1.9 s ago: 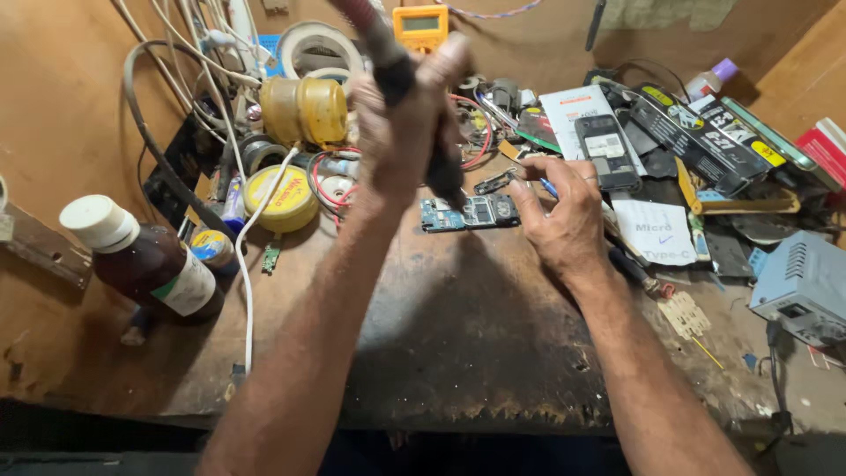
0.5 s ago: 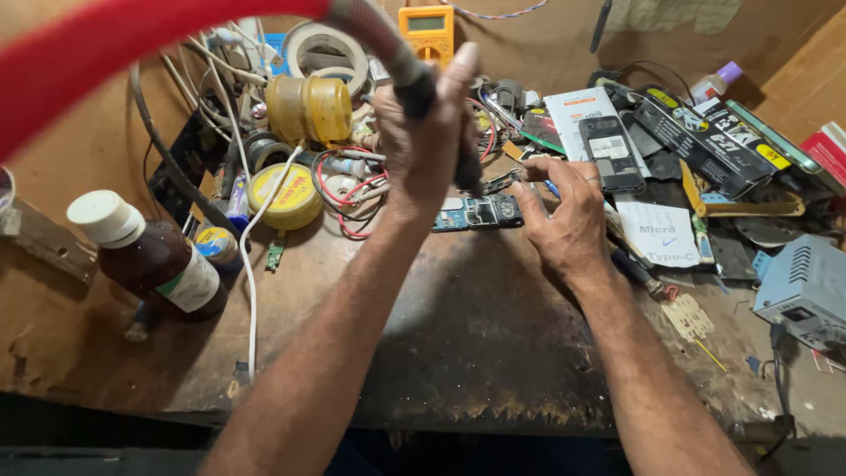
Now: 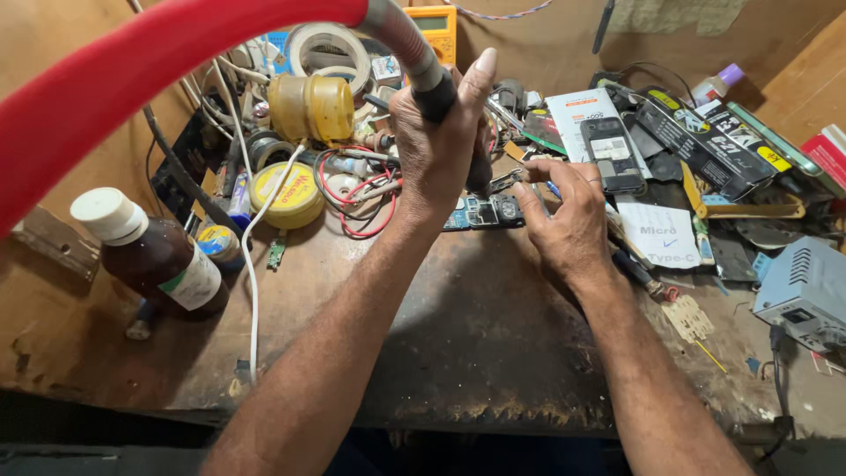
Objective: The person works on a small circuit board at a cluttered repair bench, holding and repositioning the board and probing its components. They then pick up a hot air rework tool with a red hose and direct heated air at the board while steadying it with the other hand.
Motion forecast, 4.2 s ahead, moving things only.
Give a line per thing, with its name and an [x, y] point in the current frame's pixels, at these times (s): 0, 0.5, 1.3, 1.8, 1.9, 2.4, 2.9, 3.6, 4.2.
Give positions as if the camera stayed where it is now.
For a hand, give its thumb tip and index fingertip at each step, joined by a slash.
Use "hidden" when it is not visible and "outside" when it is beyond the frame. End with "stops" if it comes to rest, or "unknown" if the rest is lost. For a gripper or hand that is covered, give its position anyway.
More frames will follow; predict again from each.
black hot air rework handpiece with red hose: [447, 122] [441, 120] [443, 126] [454, 127] [451, 125] [430, 117] [452, 125] stops
left hand: [489, 63]/[470, 107] [481, 59]/[470, 104] [494, 67]/[466, 122] [498, 70]/[469, 121] [494, 67]/[471, 118] [473, 61]/[451, 108] [502, 61]/[472, 112] [494, 54]/[467, 106] [495, 67]/[474, 116]

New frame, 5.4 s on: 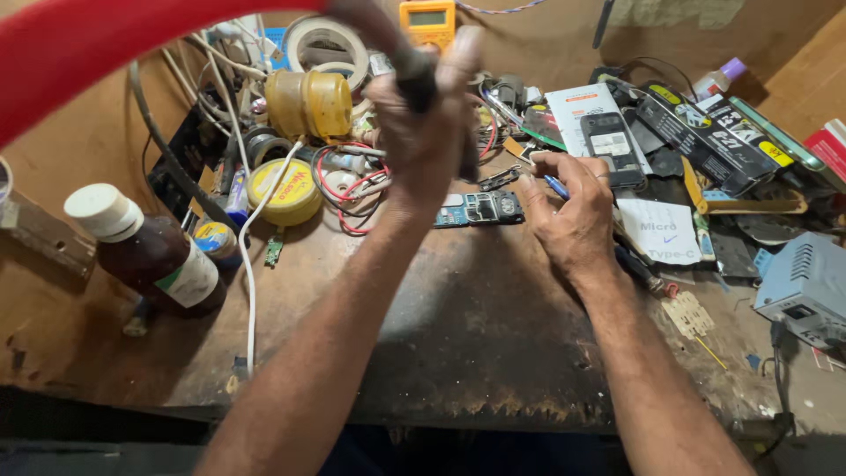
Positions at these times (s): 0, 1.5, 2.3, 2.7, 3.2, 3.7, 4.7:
black hot air rework handpiece with red hose: [434, 115] [452, 122] [427, 114] [444, 117] [423, 112] [447, 118] [450, 122]
left hand: [468, 44]/[462, 97] [500, 67]/[467, 118] [475, 57]/[455, 99] [493, 55]/[463, 107] [453, 43]/[448, 95] [488, 59]/[466, 108] [492, 59]/[459, 108]

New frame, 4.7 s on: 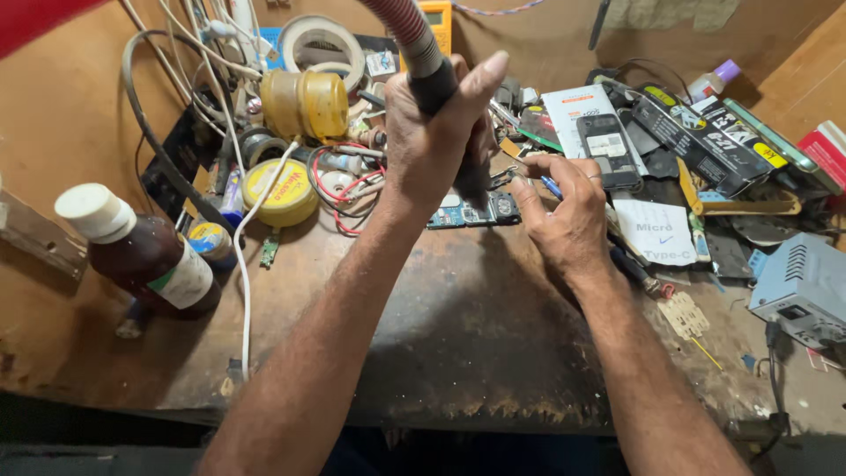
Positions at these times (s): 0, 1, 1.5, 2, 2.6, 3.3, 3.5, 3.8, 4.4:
black hot air rework handpiece with red hose: [448, 123] [442, 118] [426, 113] [444, 122] [438, 121] [439, 122] [443, 123] [430, 119] [429, 121]
left hand: [490, 60]/[457, 109] [487, 53]/[466, 106] [464, 52]/[449, 101] [485, 64]/[465, 117] [487, 65]/[456, 117] [479, 63]/[460, 112] [484, 65]/[462, 117] [472, 57]/[453, 107] [474, 59]/[450, 109]

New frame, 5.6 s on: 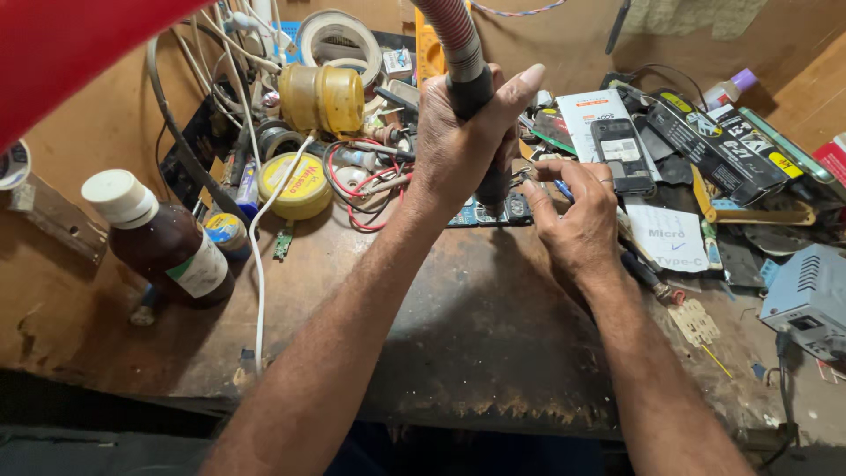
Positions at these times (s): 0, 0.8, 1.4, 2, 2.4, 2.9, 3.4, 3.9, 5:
black hot air rework handpiece with red hose: [478, 127] [470, 116] [445, 111] [432, 103] [448, 111] [435, 105] [448, 103] [466, 119] [441, 96]
left hand: [535, 74]/[500, 123] [517, 65]/[491, 113] [494, 52]/[465, 97] [480, 39]/[463, 85] [496, 47]/[475, 92] [487, 40]/[466, 97] [492, 41]/[475, 92] [521, 62]/[492, 105] [490, 29]/[479, 85]

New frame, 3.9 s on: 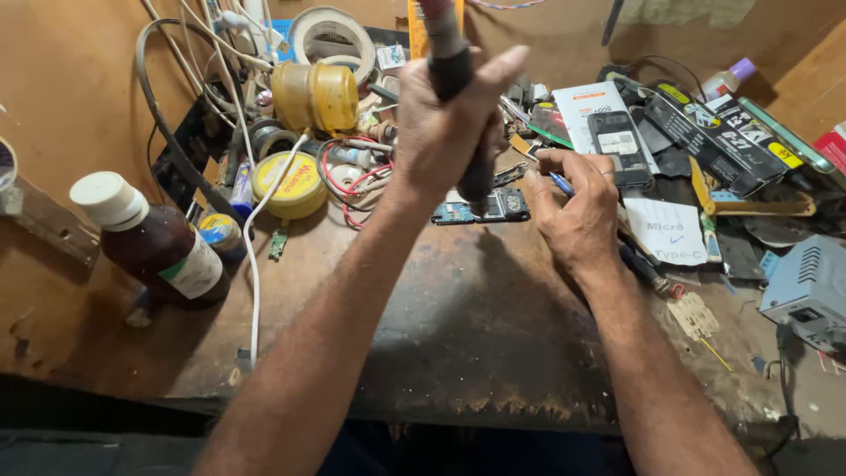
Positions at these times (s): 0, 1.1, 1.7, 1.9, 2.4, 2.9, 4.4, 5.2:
black hot air rework handpiece with red hose: [460, 114] [434, 91] [448, 96] [451, 104] [437, 100] [460, 99] [468, 112] [444, 93]
left hand: [515, 54]/[487, 99] [482, 22]/[473, 79] [490, 39]/[477, 85] [495, 43]/[474, 93] [490, 33]/[473, 85] [501, 33]/[482, 86] [511, 54]/[490, 99] [491, 26]/[479, 78]
right hand: [534, 177]/[542, 161] [531, 176]/[539, 159] [553, 173]/[556, 162] [602, 172]/[600, 173] [599, 174]/[599, 172] [591, 171]/[596, 170] [579, 166]/[583, 168] [584, 166]/[588, 171]

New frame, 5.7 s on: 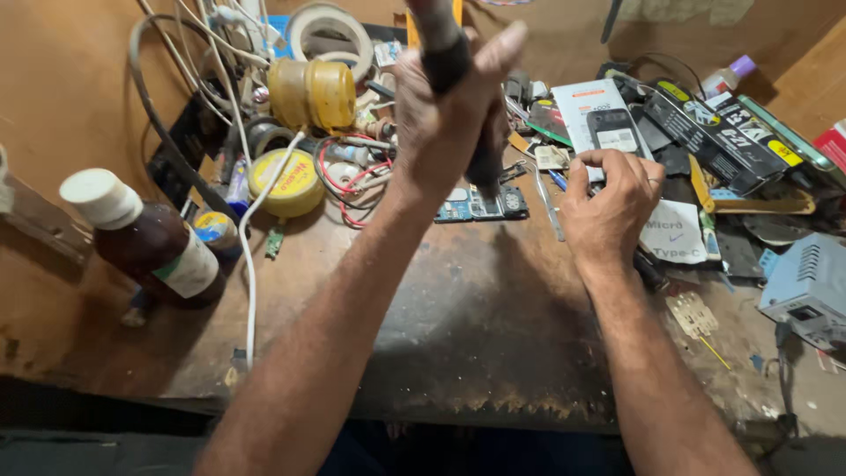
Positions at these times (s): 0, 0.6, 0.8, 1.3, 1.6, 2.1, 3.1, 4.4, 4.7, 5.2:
black hot air rework handpiece with red hose: [461, 106] [459, 103] [461, 111] [430, 94] [432, 97] [451, 99] [429, 98] [465, 114] [462, 113] [447, 112]
left hand: [507, 40]/[481, 90] [500, 39]/[480, 95] [514, 52]/[482, 97] [483, 20]/[462, 77] [483, 23]/[466, 77] [485, 29]/[471, 80] [475, 32]/[459, 75] [519, 50]/[481, 98] [511, 53]/[474, 99] [511, 53]/[481, 112]

